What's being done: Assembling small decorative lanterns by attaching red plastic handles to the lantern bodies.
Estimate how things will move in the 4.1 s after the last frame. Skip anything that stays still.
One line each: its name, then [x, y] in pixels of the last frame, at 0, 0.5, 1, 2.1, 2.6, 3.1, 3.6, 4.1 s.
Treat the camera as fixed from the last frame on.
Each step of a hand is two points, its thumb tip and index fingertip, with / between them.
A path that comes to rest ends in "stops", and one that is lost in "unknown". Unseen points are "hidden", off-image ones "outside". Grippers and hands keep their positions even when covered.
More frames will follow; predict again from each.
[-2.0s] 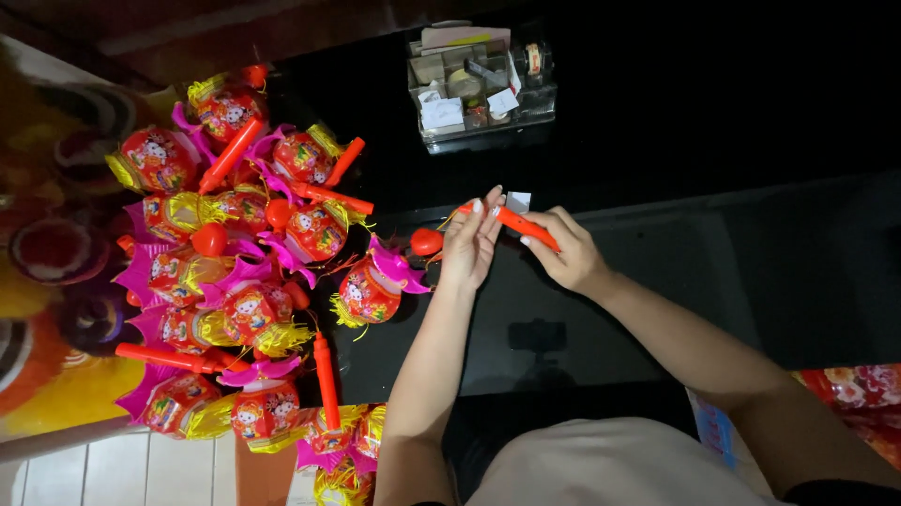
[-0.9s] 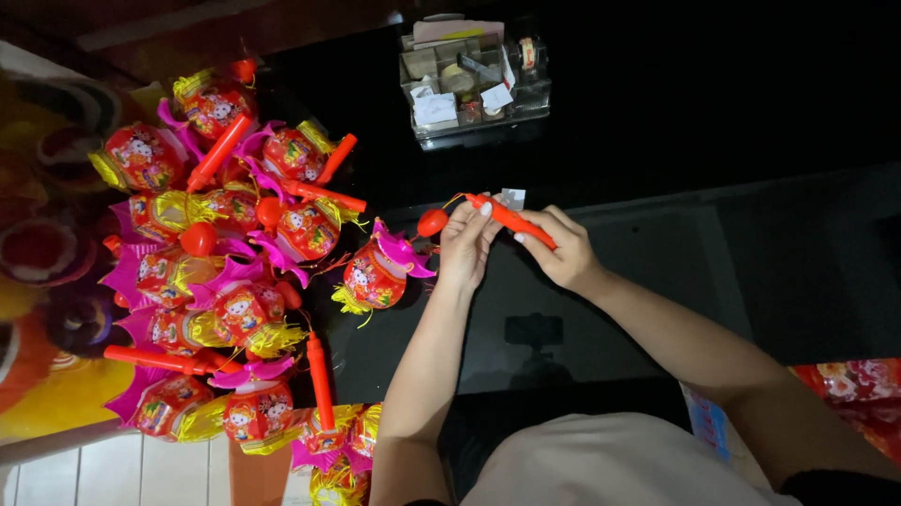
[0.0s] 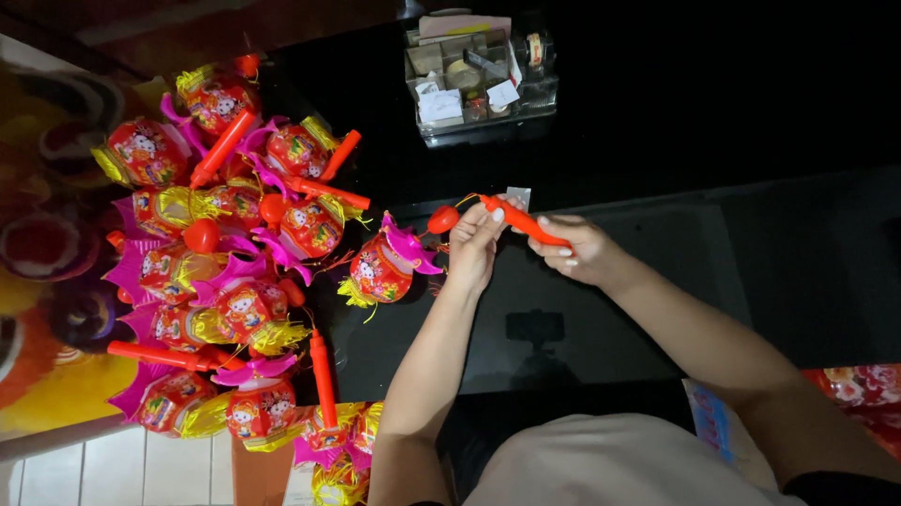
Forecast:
red lantern with pink roof and yellow tassel: [383, 268] [386, 266] [388, 264] [391, 260] [391, 256] stops
red plastic lantern handle: [524, 222] [523, 223] [522, 224] [527, 221] [527, 225] [534, 232] [540, 236] [541, 236]
left hand: [504, 210]/[505, 195] [502, 209]/[501, 196] [503, 209]/[502, 200] [516, 215]/[510, 195] [517, 216]/[510, 195] [519, 220]/[515, 199] stops
right hand: [540, 224]/[524, 229] [525, 239]/[524, 217] [523, 237]/[522, 219] [528, 242]/[534, 234] [535, 227]/[529, 218] [541, 228]/[534, 234] [540, 220]/[536, 243] [539, 222]/[532, 241]

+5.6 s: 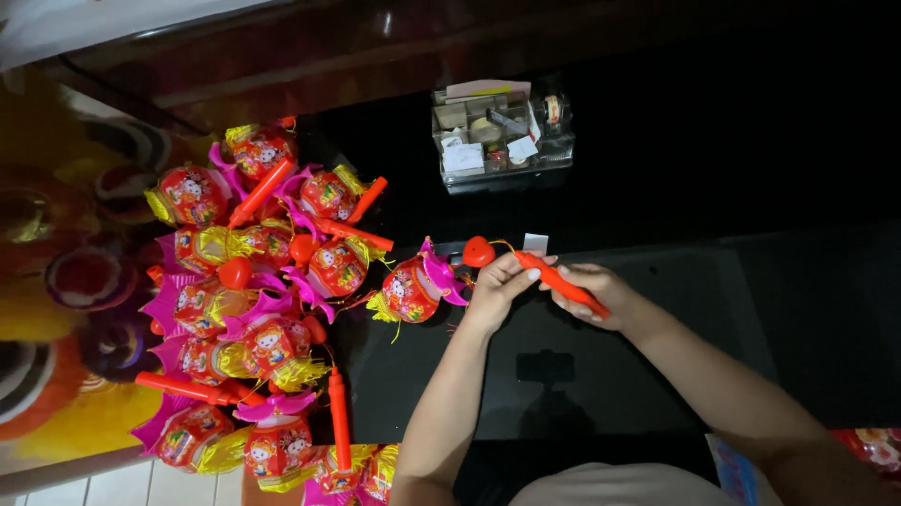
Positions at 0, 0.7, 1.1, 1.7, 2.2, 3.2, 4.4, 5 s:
red lantern with pink roof and yellow tassel: [414, 290] [415, 288] [417, 285] [423, 281] [425, 280] [474, 272] [516, 303] [519, 288]
red plastic lantern handle: [560, 284] [557, 285] [557, 288] [563, 286] [561, 289] [580, 261] [580, 291] [581, 279]
left hand: [542, 271]/[544, 250] [540, 269]/[539, 249] [541, 272]/[543, 255] [544, 274]/[551, 251] [544, 278]/[552, 254] [499, 305]/[473, 241] [513, 321]/[511, 280] [539, 333]/[506, 282]
right hand: [560, 269]/[548, 282] [554, 274]/[546, 279] [552, 283]/[539, 282] [557, 275]/[547, 287] [553, 272]/[561, 300] [577, 250]/[572, 269] [582, 283]/[564, 270] [583, 285]/[581, 272]

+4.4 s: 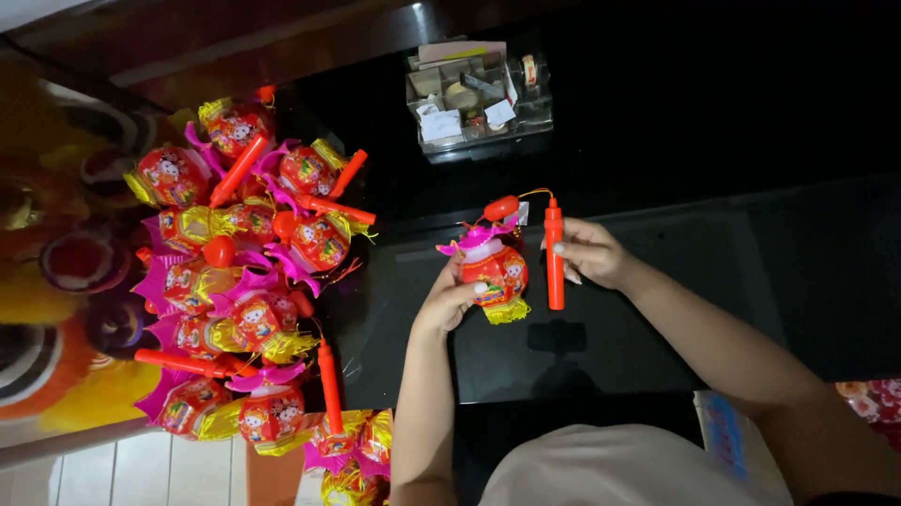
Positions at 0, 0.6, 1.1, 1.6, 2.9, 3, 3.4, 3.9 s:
red lantern with pink roof and yellow tassel: [491, 270] [493, 255] [488, 261] [500, 280] [488, 272] [487, 271] [512, 323] [474, 280]
red plastic lantern handle: [555, 256] [555, 244] [552, 251] [547, 255] [552, 278] [556, 277] [564, 280] [554, 264]
left hand: [486, 287]/[487, 247] [511, 298]/[478, 249] [508, 302]/[477, 248] [508, 310]/[480, 263] [450, 277]/[510, 277] [454, 279]/[506, 275] [513, 359]/[502, 308] [497, 316]/[456, 277]
right hand: [557, 248]/[540, 235] [556, 249]/[554, 236] [544, 260]/[550, 246] [553, 269]/[547, 270] [562, 256]/[543, 259] [562, 255]/[542, 264] [571, 300]/[559, 292] [545, 270]/[546, 254]

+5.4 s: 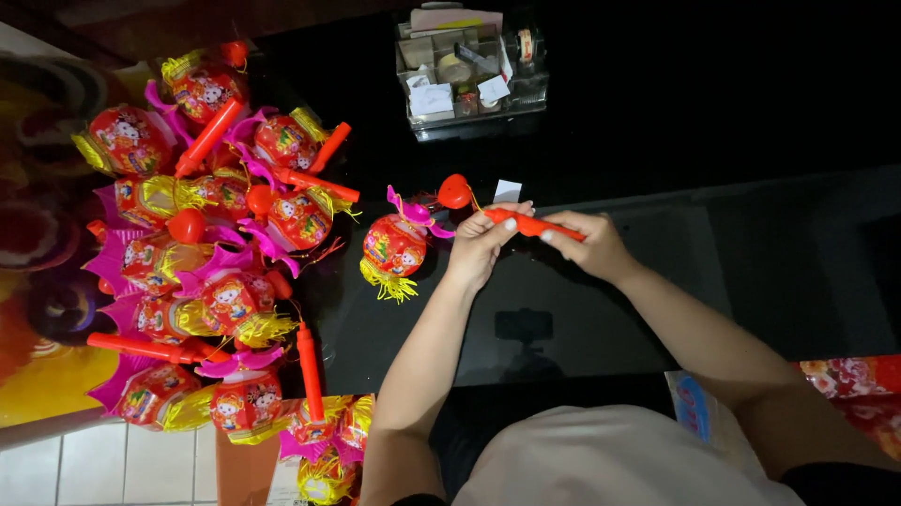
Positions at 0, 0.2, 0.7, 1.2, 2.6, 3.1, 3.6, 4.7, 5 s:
red plastic lantern handle: [535, 226] [537, 225] [532, 219] [531, 218] [532, 213] [536, 216] [518, 257] [518, 220] [525, 209]
left hand: [519, 221]/[519, 202] [517, 220]/[519, 200] [507, 216]/[509, 197] [503, 213]/[506, 197] [503, 210]/[502, 194] [501, 207]/[504, 196] [487, 194]/[501, 199] [484, 196]/[500, 195] [487, 202]/[499, 200]
right hand: [541, 234]/[544, 232] [548, 232]/[552, 238] [561, 217]/[563, 238] [556, 225]/[564, 241] [554, 223]/[560, 209] [555, 225]/[558, 216] [527, 264]/[512, 265] [494, 241]/[506, 206] [510, 230]/[512, 197]

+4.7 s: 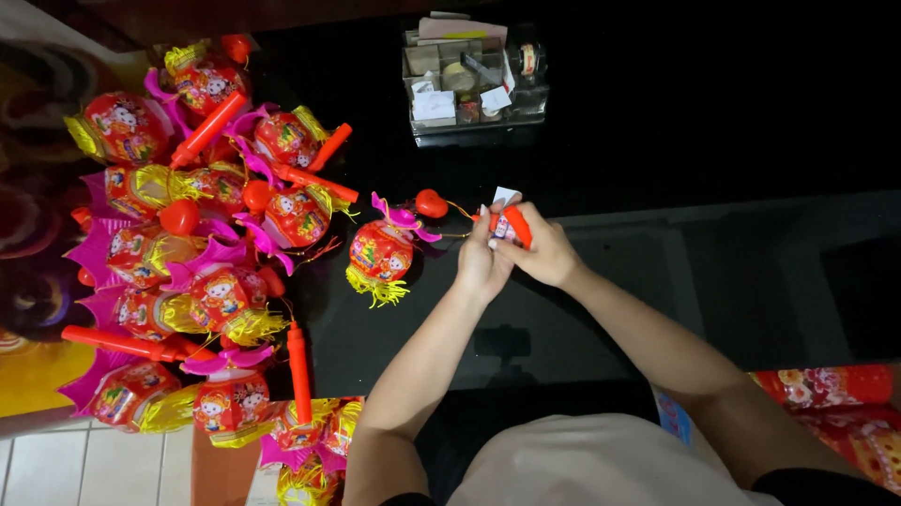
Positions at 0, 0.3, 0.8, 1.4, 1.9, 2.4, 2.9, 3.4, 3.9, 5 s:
red plastic lantern handle: [518, 226] [525, 216] [520, 205] [561, 234] [529, 239] [535, 238] stops
blue and white battery: [503, 226] [513, 217] hidden hidden [519, 213] stops
left hand: [487, 201]/[502, 201] [488, 207]/[500, 206] [476, 202]/[484, 212] [502, 209]/[506, 204] [494, 209]/[498, 206] [499, 216]/[499, 197] [500, 214]/[497, 197] [498, 214]/[493, 195] [500, 215]/[495, 196] [509, 222]/[503, 201]
right hand: [494, 246]/[507, 213] [510, 235]/[513, 204] [516, 214]/[513, 179] [545, 238]/[543, 218] [536, 252]/[537, 253] [540, 252]/[545, 239] [541, 245]/[550, 233] [540, 248]/[549, 234] [538, 247]/[551, 240] [545, 244]/[545, 241]

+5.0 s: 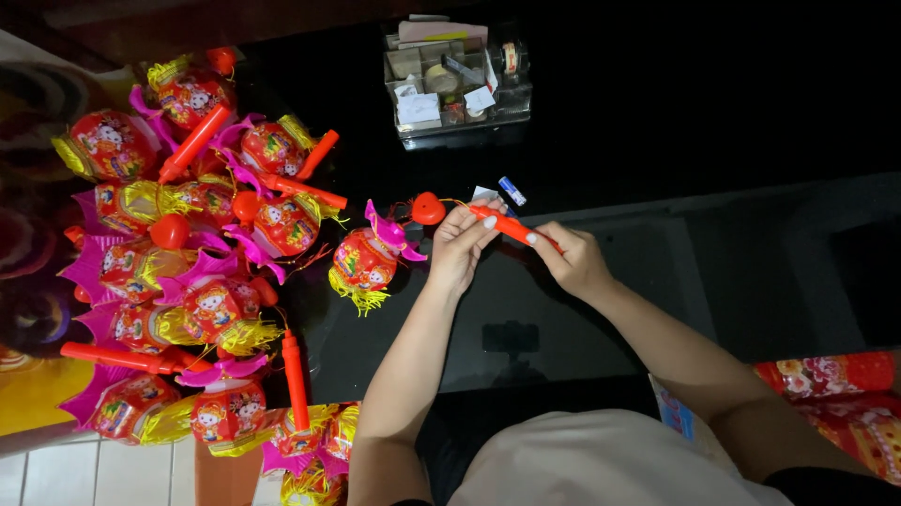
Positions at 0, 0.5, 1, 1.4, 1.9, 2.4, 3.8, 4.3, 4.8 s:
red lantern with pink roof and yellow tassel: [367, 259] [367, 259] [367, 259] [373, 256] [468, 267] [473, 396] outside hidden hidden
red plastic lantern handle: [517, 231] [521, 232] [513, 233] [517, 238] [557, 263] [477, 292] [326, 467] hidden hidden
left hand: [494, 221]/[487, 200] [498, 222]/[492, 200] [504, 230]/[497, 203] [503, 243]/[492, 198] [498, 387]/[537, 336] [490, 418]/[438, 348] [362, 335]/[300, 334] unknown
right hand: [531, 241]/[531, 238] [529, 245]/[530, 235] [531, 240]/[526, 249] [533, 244]/[533, 252] [573, 279]/[551, 252] [506, 281]/[477, 266] [418, 381]/[400, 372] [471, 298]/[461, 284] [466, 304]/[454, 282]

